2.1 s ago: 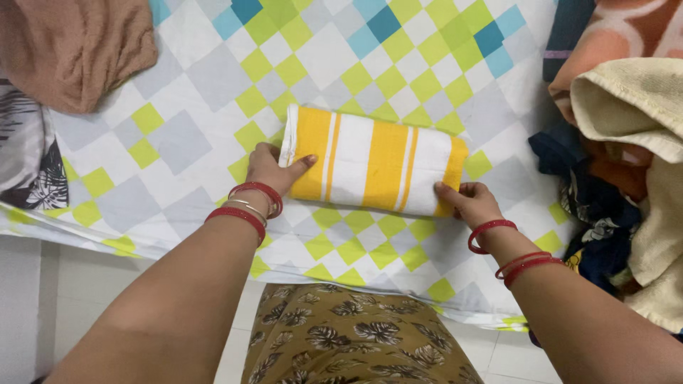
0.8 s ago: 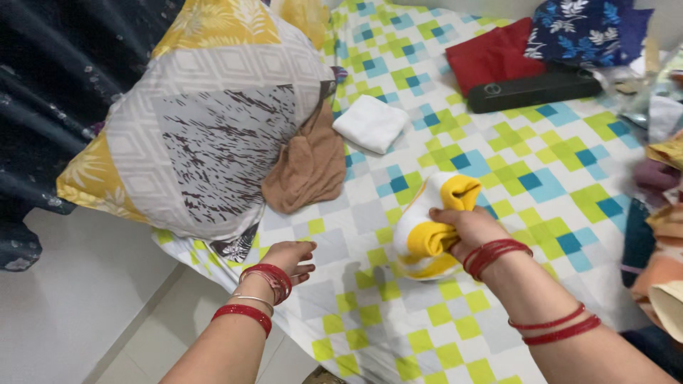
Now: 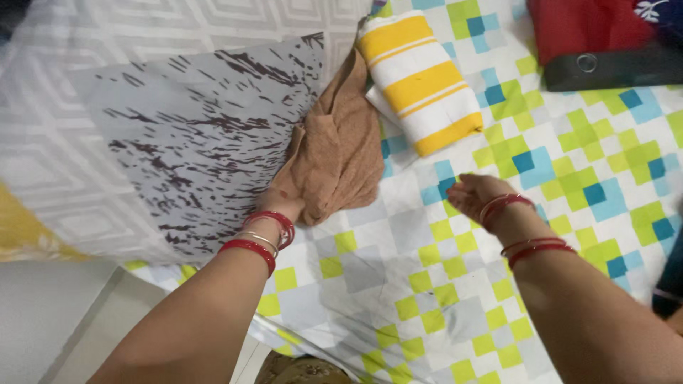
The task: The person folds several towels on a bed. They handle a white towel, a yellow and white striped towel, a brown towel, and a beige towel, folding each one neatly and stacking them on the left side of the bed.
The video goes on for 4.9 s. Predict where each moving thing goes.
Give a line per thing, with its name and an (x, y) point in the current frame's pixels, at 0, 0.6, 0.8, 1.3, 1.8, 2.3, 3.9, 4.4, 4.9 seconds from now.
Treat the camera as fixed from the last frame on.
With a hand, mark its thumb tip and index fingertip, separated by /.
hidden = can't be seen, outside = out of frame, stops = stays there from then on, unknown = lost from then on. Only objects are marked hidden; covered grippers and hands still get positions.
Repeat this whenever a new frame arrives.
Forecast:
brown towel: (336, 149) (329, 151) (339, 152) (487, 262) outside outside outside (609, 311) outside
left hand: (300, 200)/(288, 200) (291, 178)/(286, 181) (338, 204)/(335, 203) (646, 353)/(678, 302) unknown
right hand: (462, 175)/(458, 178) (411, 209)/(407, 203) (392, 251)/(395, 212) outside/(662, 326) unknown

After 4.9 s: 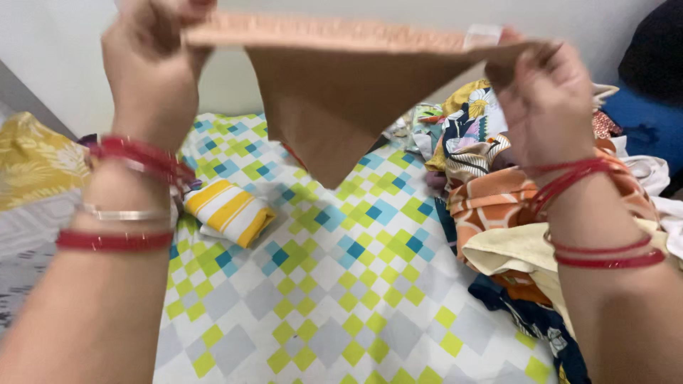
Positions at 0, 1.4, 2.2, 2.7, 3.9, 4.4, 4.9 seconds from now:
brown towel: (347, 96) outside (338, 292) (336, 281) (347, 290) (345, 302) (329, 181)
right hand: (522, 63)/(517, 59) outside (414, 236)/(416, 235) (397, 326)/(411, 316) (414, 361)/(424, 366) (422, 364)/(422, 365) (436, 143)/(435, 137)

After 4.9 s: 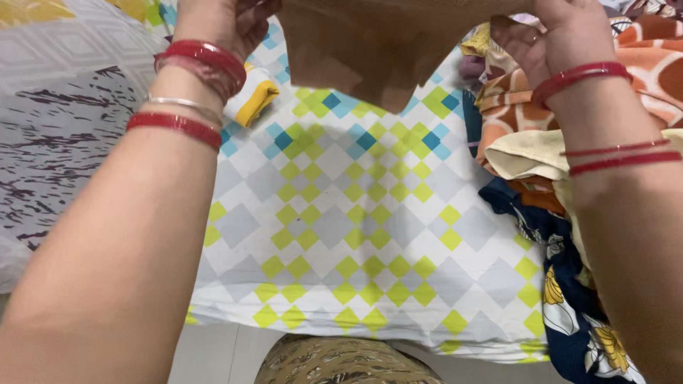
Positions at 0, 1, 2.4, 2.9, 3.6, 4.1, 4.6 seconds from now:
brown towel: (368, 48) (365, 215) (364, 208) (367, 191) (364, 193) (371, 197) (368, 188)
left hand: outside (297, 289)/(288, 286) (321, 162)/(316, 160) (312, 129)/(314, 128) (317, 239)/(305, 242) (312, 267)/(306, 279) (328, 277)/(337, 247)
right hand: outside (448, 282)/(449, 279) (417, 170)/(419, 156) (425, 150)/(435, 135) (419, 246)/(429, 236) (432, 267)/(445, 273) (417, 280)/(411, 247)

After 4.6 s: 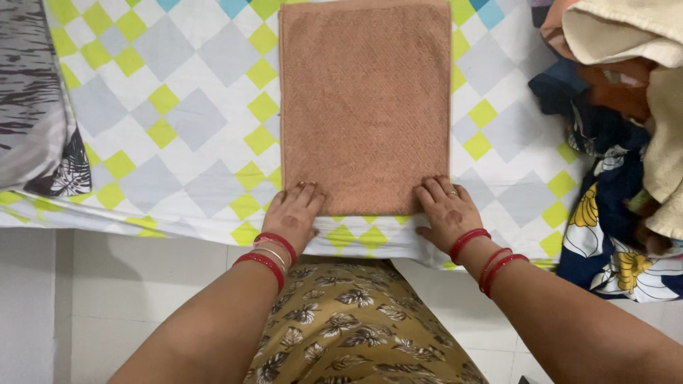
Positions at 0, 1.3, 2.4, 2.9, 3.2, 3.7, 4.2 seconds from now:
brown towel: (365, 109) (358, 91) (350, 124) (328, 25) (313, 46) (150, 96) (138, 72)
left hand: (314, 228)/(323, 190) (263, 46)/(263, 38) (285, 123)/(288, 126) (341, 66)/(330, 48) (315, 51)/(318, 58) (131, 99)/(151, 82) (99, 72)/(121, 64)
right hand: (423, 229)/(419, 189) (450, 40)/(452, 33) (421, 135)/(419, 134) (358, 73)/(340, 58) (333, 77)/(313, 57) (162, 126)/(198, 67) (137, 66)/(147, 77)

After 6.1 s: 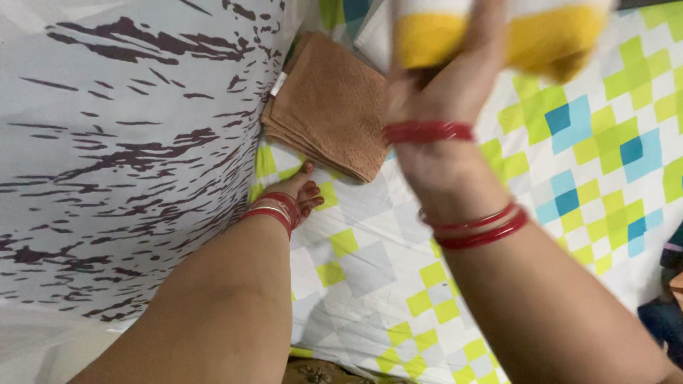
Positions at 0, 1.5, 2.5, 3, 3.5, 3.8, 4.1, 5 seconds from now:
yellow and white striped towel: (502, 27) (373, 99) stops
white towel: (376, 37) (479, 45) (564, 12) (387, 61) (361, 101) stops
left hand: (310, 165)/(311, 185) (307, 162)/(308, 175) (313, 154)/(310, 176) (318, 160)/(319, 173) (314, 146)/(315, 160) (327, 171)/(330, 169) (420, 267)/(415, 265) outside
right hand: (452, 35)/(427, 20) (427, 70)/(457, 96) outside (372, 97)/(343, 106) (364, 179)/(351, 184) (455, 260)/(439, 257) (549, 335)/(518, 318) outside

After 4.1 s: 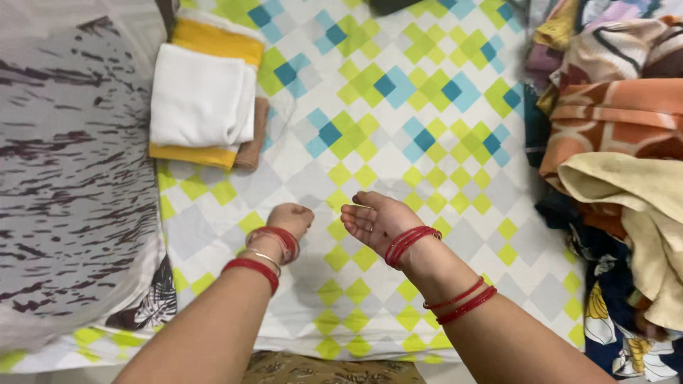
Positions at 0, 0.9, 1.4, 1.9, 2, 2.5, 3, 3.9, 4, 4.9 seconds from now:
beige towel: hidden outside outside outside outside (631, 362) outside outside outside outside
left hand: (310, 215)/(310, 218) (611, 249)/(608, 236) outside outside/(646, 242) (677, 240)/(649, 233) (579, 160)/(592, 111) (358, 242)/(353, 182) outside outside (308, 78)/(239, 29)
right hand: (362, 194)/(353, 200) outside outside (670, 291)/(660, 281) outside (486, 297)/(500, 242) (485, 258)/(503, 246) (537, 283)/(566, 242) (535, 259)/(559, 232) outside

